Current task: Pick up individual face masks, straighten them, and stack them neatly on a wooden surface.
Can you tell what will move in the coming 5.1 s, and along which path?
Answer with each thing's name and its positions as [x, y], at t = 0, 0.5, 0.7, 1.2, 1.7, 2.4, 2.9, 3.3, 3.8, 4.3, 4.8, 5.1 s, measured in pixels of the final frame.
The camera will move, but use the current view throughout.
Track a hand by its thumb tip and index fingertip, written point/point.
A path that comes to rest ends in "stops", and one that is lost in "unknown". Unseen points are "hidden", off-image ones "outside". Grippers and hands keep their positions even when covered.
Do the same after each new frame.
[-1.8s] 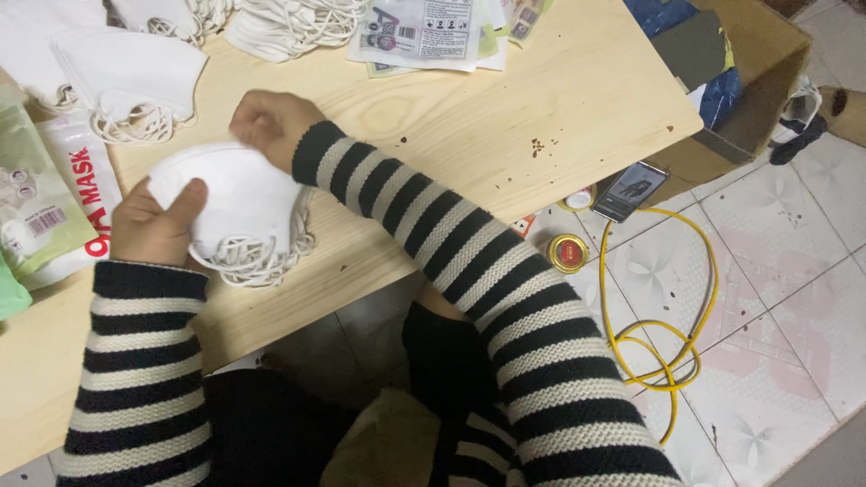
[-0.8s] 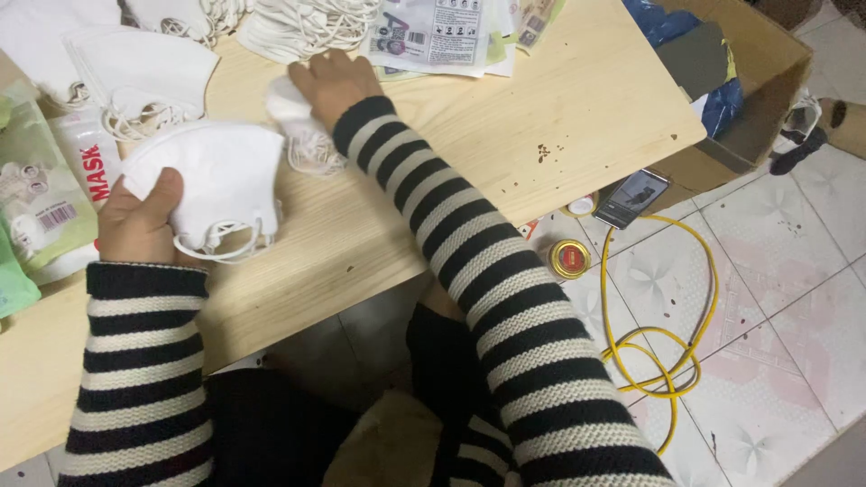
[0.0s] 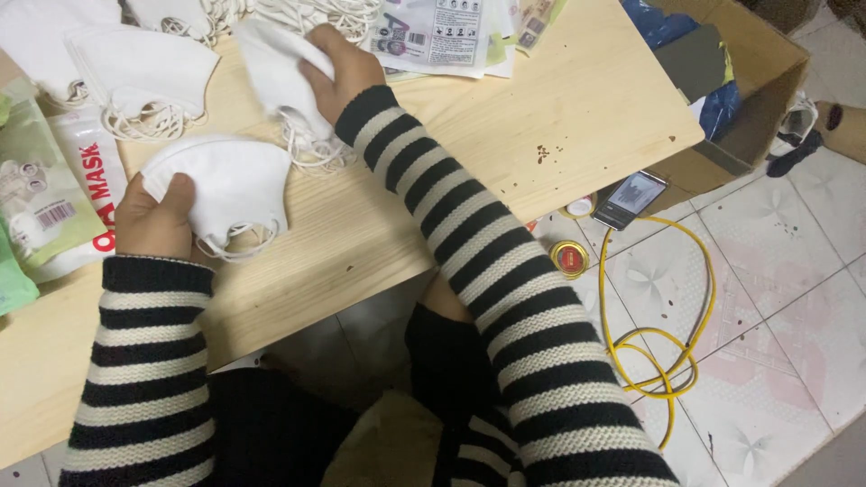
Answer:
stack of white face masks: [223, 189] [232, 194] [232, 196] [236, 194] [241, 194] [232, 208] [226, 198] [234, 194] [238, 196] [241, 198] [238, 199] [245, 197]
white face mask: [281, 78] [228, 185] [233, 190] [237, 188] [241, 187] hidden hidden hidden hidden hidden hidden hidden
white face mask: hidden [324, 103] [324, 103] [324, 103] [324, 103] [225, 149] [223, 187] [237, 186] [242, 188] [245, 189] hidden hidden
white face mask: hidden hidden hidden hidden hidden hidden [321, 104] [321, 104] [321, 104] [308, 99] [250, 75] [219, 156]
left hand: [185, 178]/[184, 165] [157, 157]/[182, 164] [191, 170]/[198, 159] [195, 171]/[200, 154] [197, 171]/[201, 153] [176, 168]/[183, 152] [166, 156]/[190, 157] [193, 172]/[192, 157] [197, 173]/[200, 157] [198, 173]/[200, 161] [191, 171]/[193, 157] [164, 156]/[195, 140]
right hand: [303, 61]/[306, 43] [235, 179]/[242, 161] [231, 182]/[246, 165] [317, 118]/[343, 64] [318, 126]/[343, 58] [243, 140]/[234, 101] [228, 185]/[217, 140] [309, 96]/[325, 57] [321, 124]/[357, 49] [336, 69]/[334, 60] [287, 47]/[292, 28] [259, 101]/[263, 91]

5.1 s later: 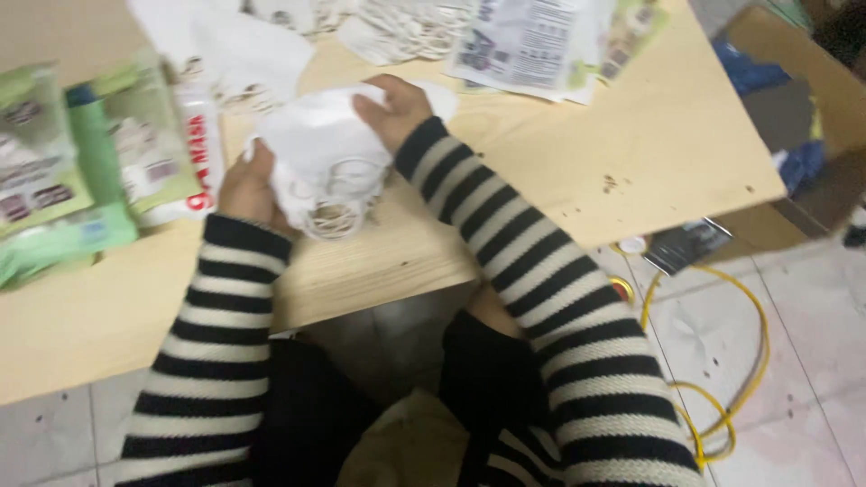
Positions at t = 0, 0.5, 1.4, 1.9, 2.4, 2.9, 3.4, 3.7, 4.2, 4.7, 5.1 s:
stack of white face masks: [325, 183] [320, 180] [323, 177] [337, 195] [331, 196] [335, 209] [326, 189] [327, 189] [315, 179] [324, 188] [321, 180]
white face mask: [322, 142] [302, 151] [313, 171] [352, 189] [346, 191] hidden hidden hidden hidden hidden hidden
white face mask: hidden hidden hidden [391, 105] [389, 114] [325, 144] [327, 179] [326, 178] [313, 168] hidden hidden
white face mask: hidden hidden hidden hidden hidden hidden [389, 109] [389, 109] [386, 79] [322, 159] [320, 166]
left hand: [266, 135]/[292, 124] [264, 139]/[281, 128] [288, 159]/[250, 114] [313, 179]/[321, 177] [297, 183]/[317, 175] [243, 130]/[291, 133] [295, 164]/[296, 188] [291, 165]/[291, 158] [268, 151]/[282, 153] [264, 142]/[283, 135] [279, 145]/[292, 133]
right hand: [352, 97]/[357, 88] [346, 101]/[349, 101] [389, 92]/[390, 90] [393, 136]/[431, 59] [428, 94]/[421, 81] [357, 104]/[360, 105] [396, 112]/[413, 91] [398, 122]/[421, 74] [411, 48]/[408, 44] [342, 118]/[346, 115] [328, 112]/[339, 121]

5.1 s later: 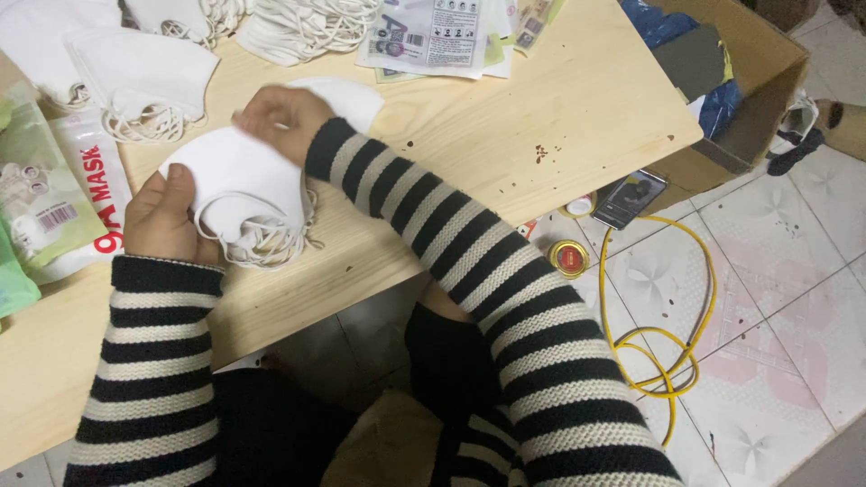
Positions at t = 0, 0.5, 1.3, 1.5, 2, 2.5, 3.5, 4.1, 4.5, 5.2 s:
stack of white face masks: [241, 193] [240, 189] [242, 201] [242, 195] [225, 184] [223, 181] [227, 189] [239, 188] [227, 177] [213, 173]
white face mask: [345, 103] [345, 103] [243, 164] [243, 178] [226, 172] [228, 167] [230, 177] hidden hidden hidden
white face mask: hidden hidden hidden [326, 103] [326, 103] [312, 105] [275, 46] [256, 170] [242, 163] [228, 160]
left hand: [183, 164]/[198, 148] [176, 164]/[194, 152] [175, 166]/[192, 152] [175, 163]/[198, 155] [164, 163]/[171, 152] [163, 160]/[176, 156] [178, 166]/[185, 154] [179, 159]/[199, 157] [175, 166]/[183, 154] [160, 165]/[164, 152]
right hand: [232, 120]/[248, 128] [321, 123]/[340, 73] [253, 121]/[260, 118] [243, 140]/[249, 133] [306, 134]/[322, 89] [330, 100]/[341, 90] [314, 27]/[315, 24] [252, 122]/[257, 123] [292, 113]/[303, 98] [278, 175]/[284, 145]

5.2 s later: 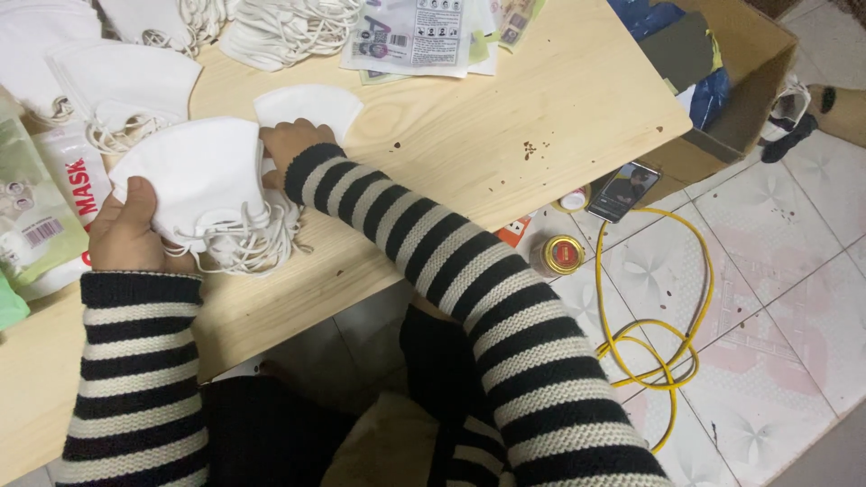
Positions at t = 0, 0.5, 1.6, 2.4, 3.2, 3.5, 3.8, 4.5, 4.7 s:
stack of white face masks: [196, 183] [175, 178] [203, 193] [115, 174] [232, 212] [243, 225] [228, 209] [227, 210] [235, 223]
white face mask: [193, 172] [160, 168] hidden hidden hidden hidden hidden hidden hidden
white face mask: hidden [248, 120] [203, 185] [107, 172] hidden hidden hidden hidden hidden
white face mask: [311, 108] [311, 108] [311, 108] [311, 108] [282, 78] [221, 99] [172, 182] [193, 180] [193, 136]
left hand: [141, 177]/[146, 163] [116, 178]/[124, 164] [163, 173]/[157, 152] [69, 176]/[78, 142] [197, 203]/[139, 151] [194, 200]/[202, 189] [117, 165]/[183, 189] [132, 175]/[173, 197] [168, 194]/[176, 226]
right hand: [264, 182]/[270, 152] [287, 70]/[276, 75] [234, 126]/[235, 132] [246, 157]/[252, 135] [310, 61]/[314, 39] [264, 59]/[277, 44] [248, 126]/[254, 129] [239, 128]/[230, 124] [250, 99]/[244, 99]

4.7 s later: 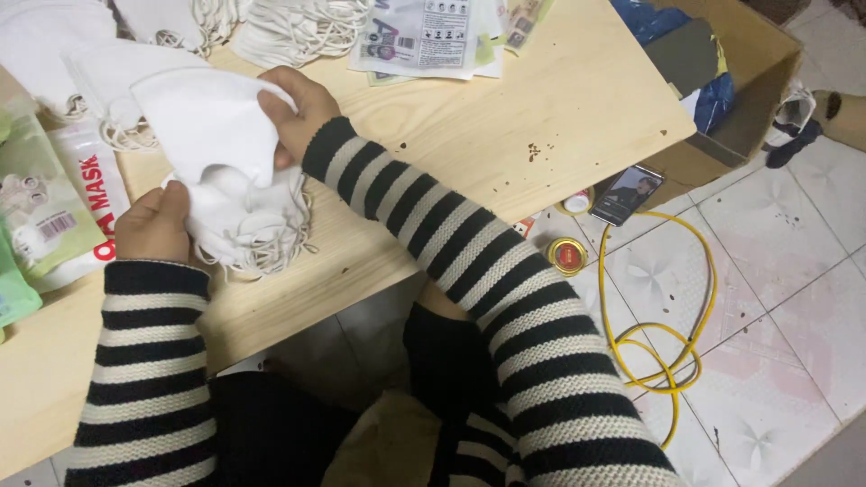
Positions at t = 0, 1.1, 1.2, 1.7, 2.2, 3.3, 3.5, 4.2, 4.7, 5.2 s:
stack of white face masks: [244, 216] [106, 166] [109, 167] [171, 180] [219, 195] [200, 206] [213, 194] [216, 194] [218, 196] [211, 195]
bunch of white face masks: hidden [241, 227] [231, 232] [279, 130] [297, 119] stops
white face mask: [210, 124] [96, 165] [98, 167] [168, 176] [219, 191] hidden hidden hidden hidden hidden
white face mask: hidden hidden hidden hidden [295, 111] [207, 156] [211, 185] [215, 186] [218, 189] [211, 190]
white face mask: hidden hidden hidden hidden hidden hidden [303, 107] [303, 107] [303, 107] [263, 97]
left hand: [178, 187]/[186, 219] [46, 195]/[59, 173] [52, 194]/[65, 164] [103, 177]/[112, 156] [160, 177]/[168, 163] [141, 178]/[151, 162] [142, 173]/[157, 166] [160, 176]/[173, 171] [165, 178]/[171, 163] [155, 181]/[167, 172]
right hand: [261, 94]/[255, 94] [214, 229]/[210, 162] [220, 264]/[200, 185] [282, 162]/[277, 83] [306, 121]/[319, 97] [249, 96]/[244, 102] [242, 124]/[237, 126] [315, 121]/[327, 71] [314, 130]/[328, 73] [280, 76]/[292, 71]

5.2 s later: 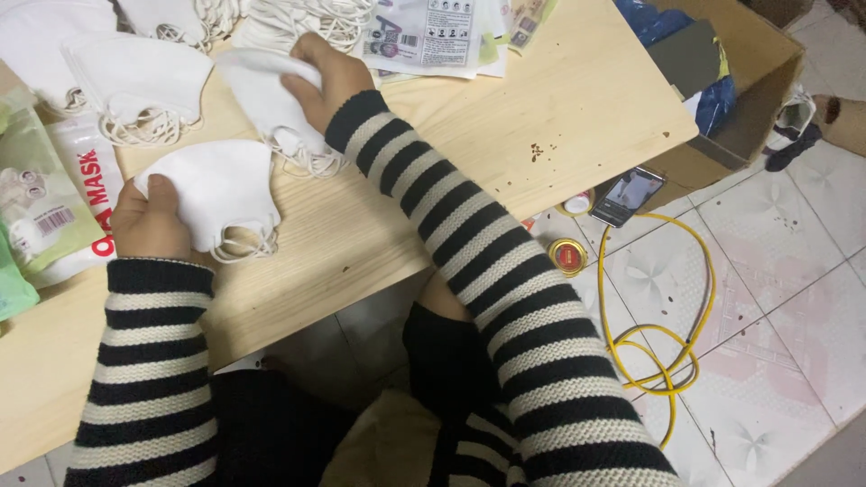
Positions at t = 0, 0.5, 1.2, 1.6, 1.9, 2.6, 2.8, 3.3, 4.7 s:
stack of white face masks: [214, 192] [221, 193] [227, 193] [221, 192] [216, 193] [230, 192] stops
white face mask: [271, 95] [219, 184] [220, 188] [220, 186] [209, 187] hidden hidden hidden hidden
white face mask: hidden [315, 107] [315, 107] [297, 110] [279, 104] [210, 188] [215, 189] [218, 190] hidden
left hand: [158, 177]/[170, 169] [157, 169]/[174, 159] [168, 173]/[180, 168] [166, 174]/[173, 164] [158, 177]/[170, 168] [178, 168]/[187, 162] [176, 170]/[187, 168] [178, 174]/[189, 170] [184, 179]/[173, 158]
right hand: [286, 74]/[298, 69] [227, 163]/[245, 150] [320, 124]/[339, 89] [321, 119]/[332, 96] [312, 66]/[318, 61] [233, 139]/[247, 136] [291, 90]/[289, 92] [322, 117]/[331, 76] [320, 116]/[340, 65]

